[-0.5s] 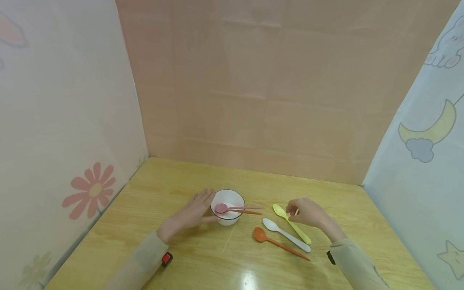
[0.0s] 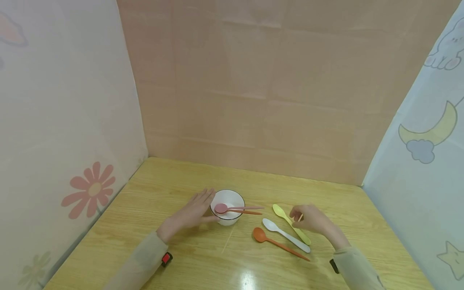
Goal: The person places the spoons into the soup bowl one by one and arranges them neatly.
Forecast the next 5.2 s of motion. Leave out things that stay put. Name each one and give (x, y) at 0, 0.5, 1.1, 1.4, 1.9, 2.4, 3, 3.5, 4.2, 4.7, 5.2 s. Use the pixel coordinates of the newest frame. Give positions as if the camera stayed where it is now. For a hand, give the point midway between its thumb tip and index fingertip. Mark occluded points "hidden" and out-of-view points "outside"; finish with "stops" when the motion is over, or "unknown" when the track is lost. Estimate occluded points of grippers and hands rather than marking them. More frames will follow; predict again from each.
yellow plastic spoon: (291, 223) (291, 223) (291, 223) (291, 223) (291, 223) (291, 223) (291, 223) (291, 222) (291, 215) (291, 210) (292, 205)
right hand: (297, 226) (301, 230) (304, 233) (304, 235) (303, 236) (302, 237) (302, 236) (302, 233) (302, 226) (304, 220) (304, 216)

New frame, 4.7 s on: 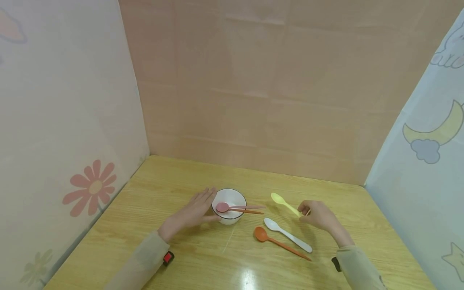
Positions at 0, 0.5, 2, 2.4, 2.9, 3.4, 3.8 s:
yellow plastic spoon: (293, 209) (294, 205) (285, 196) (282, 194) (278, 192) (272, 191) hidden
right hand: (305, 220) (306, 215) (298, 205) (295, 202) (291, 201) (286, 198) unknown

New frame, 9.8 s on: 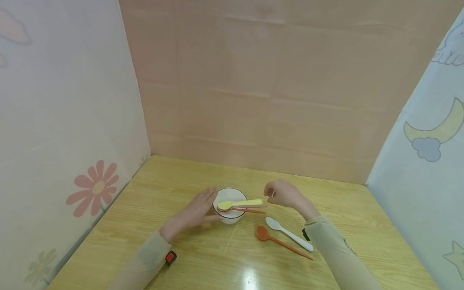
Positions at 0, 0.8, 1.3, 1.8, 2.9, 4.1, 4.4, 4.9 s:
right hand: (272, 201) (279, 211) (288, 219) (294, 227) (300, 241) stops

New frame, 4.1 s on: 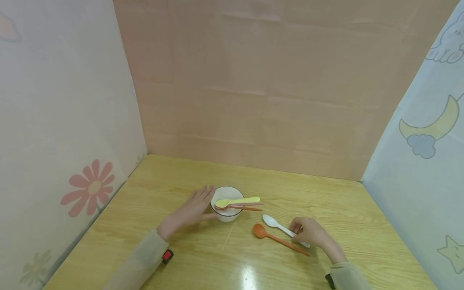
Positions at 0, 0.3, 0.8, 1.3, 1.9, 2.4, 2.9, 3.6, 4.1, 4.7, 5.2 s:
white plastic spoon: (286, 230) (286, 230) (286, 228) (287, 224) (289, 215) (289, 209) (289, 204) (285, 198) (281, 194) (274, 192) hidden
right hand: (296, 241) (296, 240) (296, 238) (298, 233) (299, 224) (300, 219) (299, 213) (295, 205) (291, 202) (284, 198) unknown

